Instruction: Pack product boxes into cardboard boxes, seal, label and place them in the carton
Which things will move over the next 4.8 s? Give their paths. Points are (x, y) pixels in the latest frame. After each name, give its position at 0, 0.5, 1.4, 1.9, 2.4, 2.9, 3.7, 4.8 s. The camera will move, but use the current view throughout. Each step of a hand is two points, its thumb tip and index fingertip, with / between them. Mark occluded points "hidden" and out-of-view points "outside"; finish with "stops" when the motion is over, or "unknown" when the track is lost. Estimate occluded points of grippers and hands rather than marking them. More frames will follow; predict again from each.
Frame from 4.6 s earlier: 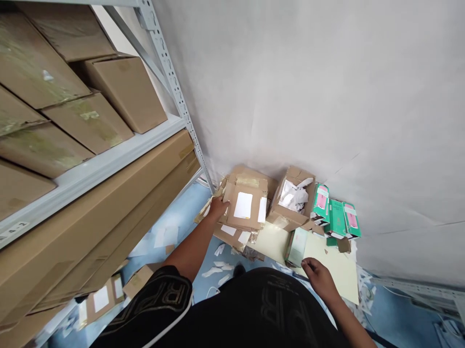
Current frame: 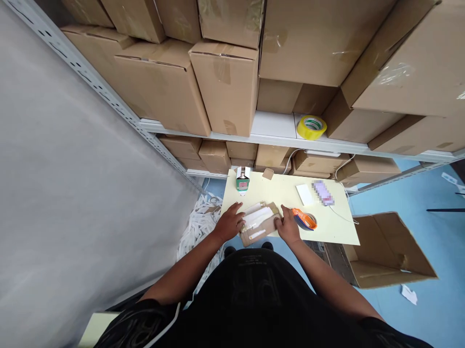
small brown cardboard shipping box: (259, 222) (263, 222) (264, 216) (263, 216) (255, 219) (256, 219) (258, 218) (266, 215)
orange and blue tape dispenser: (304, 219) (304, 219) (300, 214) (296, 213) (258, 215) (257, 215) (265, 218) (296, 222)
left hand: (245, 224)/(246, 217) (248, 220)/(246, 211) (251, 221)/(255, 218) (253, 219)/(256, 219) (245, 208)/(248, 213) (242, 211)/(244, 215) (243, 220)/(242, 206) (257, 229)/(252, 205)
right hand: (278, 217)/(281, 205) (279, 217)/(280, 215) (298, 218)/(298, 218) (299, 216)/(301, 221) (260, 214)/(267, 219) (259, 214)/(267, 219) (266, 217)/(275, 217) (291, 218)/(302, 221)

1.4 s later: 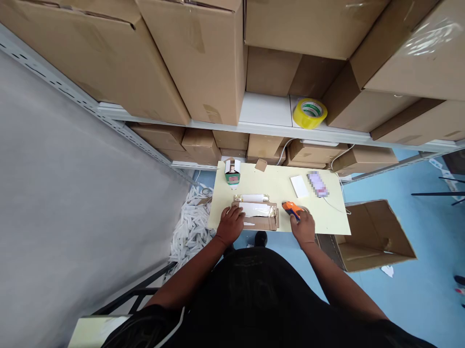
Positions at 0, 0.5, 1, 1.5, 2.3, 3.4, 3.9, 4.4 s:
small brown cardboard shipping box: (256, 214) (255, 214) (246, 219) (246, 220) (249, 216) (258, 212) stops
orange and blue tape dispenser: (294, 211) (290, 210) (249, 215) (248, 215) (257, 216) (290, 216) (298, 216) (303, 210)
left hand: (242, 220)/(246, 216) (244, 218)/(247, 217) (235, 208)/(238, 212) (231, 211)/(234, 215) (233, 218)/(232, 203) (248, 227)/(244, 202) (240, 216)/(241, 201) (240, 215)/(239, 208)
right hand: (291, 215)/(292, 214) (293, 213)/(295, 218) (251, 214)/(259, 218) (250, 214)/(259, 218) (258, 216)/(267, 215) (285, 214)/(296, 217) (302, 217)/(304, 225) (287, 213)/(284, 219)

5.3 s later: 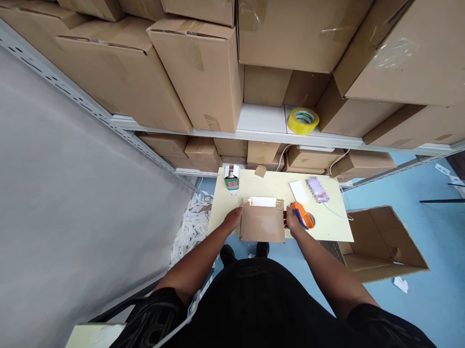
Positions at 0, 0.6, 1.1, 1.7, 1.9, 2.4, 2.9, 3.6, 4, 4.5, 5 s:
small brown cardboard shipping box: (262, 220) (262, 223) (263, 225) (265, 230) (266, 228) (248, 255) outside outside outside outside outside
left hand: (242, 205)/(246, 213) (244, 230)/(240, 214) (253, 231)/(239, 214) (238, 225)/(231, 219) (245, 225)/(236, 222) (210, 267)/(216, 259) outside unknown
right hand: (288, 205)/(280, 215) (282, 230)/(280, 217) (281, 238)/(279, 221) (283, 228)/(283, 226) (281, 229)/(282, 225) (271, 239)/(271, 237) (196, 338)/(208, 314) outside outside outside outside

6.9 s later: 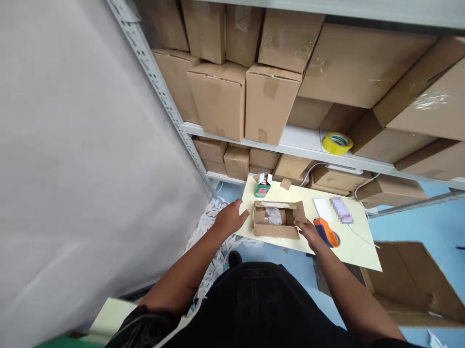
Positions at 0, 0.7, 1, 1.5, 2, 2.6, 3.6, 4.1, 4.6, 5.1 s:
small brown cardboard shipping box: hidden (280, 214) (281, 213) (283, 210) (277, 214) (276, 217) (277, 216) (277, 217) (278, 218) (285, 223)
green and white product box: (263, 187) (259, 186) (266, 186) (279, 225) (284, 222) hidden (275, 217) stops
left hand: (248, 210)/(243, 204) (266, 176)/(259, 170) (262, 179)/(259, 174) (267, 216)/(267, 208) (260, 213)/(262, 204) (248, 210)/(251, 209) (255, 207)/(253, 207) (256, 207)/(254, 209) (261, 216)/(252, 208) (267, 228)/(260, 227)

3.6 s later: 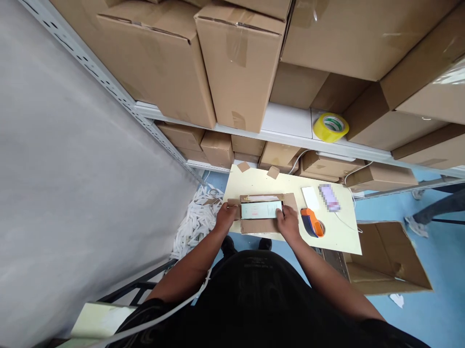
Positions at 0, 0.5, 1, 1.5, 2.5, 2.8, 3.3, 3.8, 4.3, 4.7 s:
small brown cardboard shipping box: (261, 214) (261, 214) (262, 215) (269, 221) outside outside outside outside outside outside
green and white product box: (261, 210) (261, 210) (262, 211) (267, 217) outside outside outside outside outside outside
left hand: (237, 205)/(235, 205) (238, 206)/(237, 207) (243, 215)/(234, 205) (249, 230)/(242, 227) outside unknown
right hand: (279, 209)/(278, 207) (277, 212)/(279, 206) (282, 213)/(283, 216) (287, 208)/(288, 213) outside outside outside outside outside outside

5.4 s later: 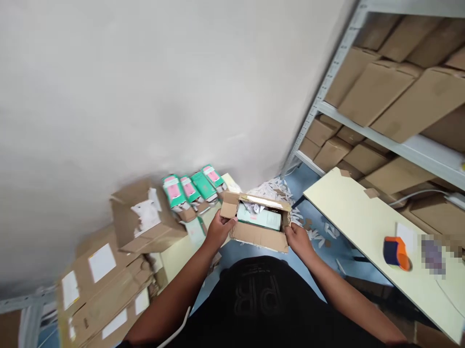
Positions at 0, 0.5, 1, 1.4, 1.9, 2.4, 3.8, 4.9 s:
small brown cardboard shipping box: (260, 221) (337, 205) (349, 203) (356, 196) (358, 198) (360, 194) (360, 194) (360, 190)
orange and blue tape dispenser: (397, 253) (397, 253) (397, 253) (397, 253) (397, 253) (397, 253) (396, 239) (361, 198)
green and white product box: (259, 217) (333, 204) (345, 204) (351, 200) (351, 200) (351, 200) hidden hidden
crumpled white packing paper: (253, 208) (338, 193) (348, 191) (361, 188) (361, 188) (361, 188) hidden hidden
left hand: (235, 218)/(231, 209) (321, 193)/(316, 184) (341, 182)/(338, 178) (358, 174)/(348, 178) (346, 186)/(349, 189) (344, 182)/(353, 177) (351, 188)/(352, 188) (333, 177)/(332, 181)
right hand: (287, 226)/(287, 235) (360, 219)/(358, 225) (368, 217)/(365, 221) (378, 212)/(373, 218) (376, 217)/(368, 207) (374, 217)/(372, 203) (404, 232)/(401, 241) (371, 187)/(374, 198)

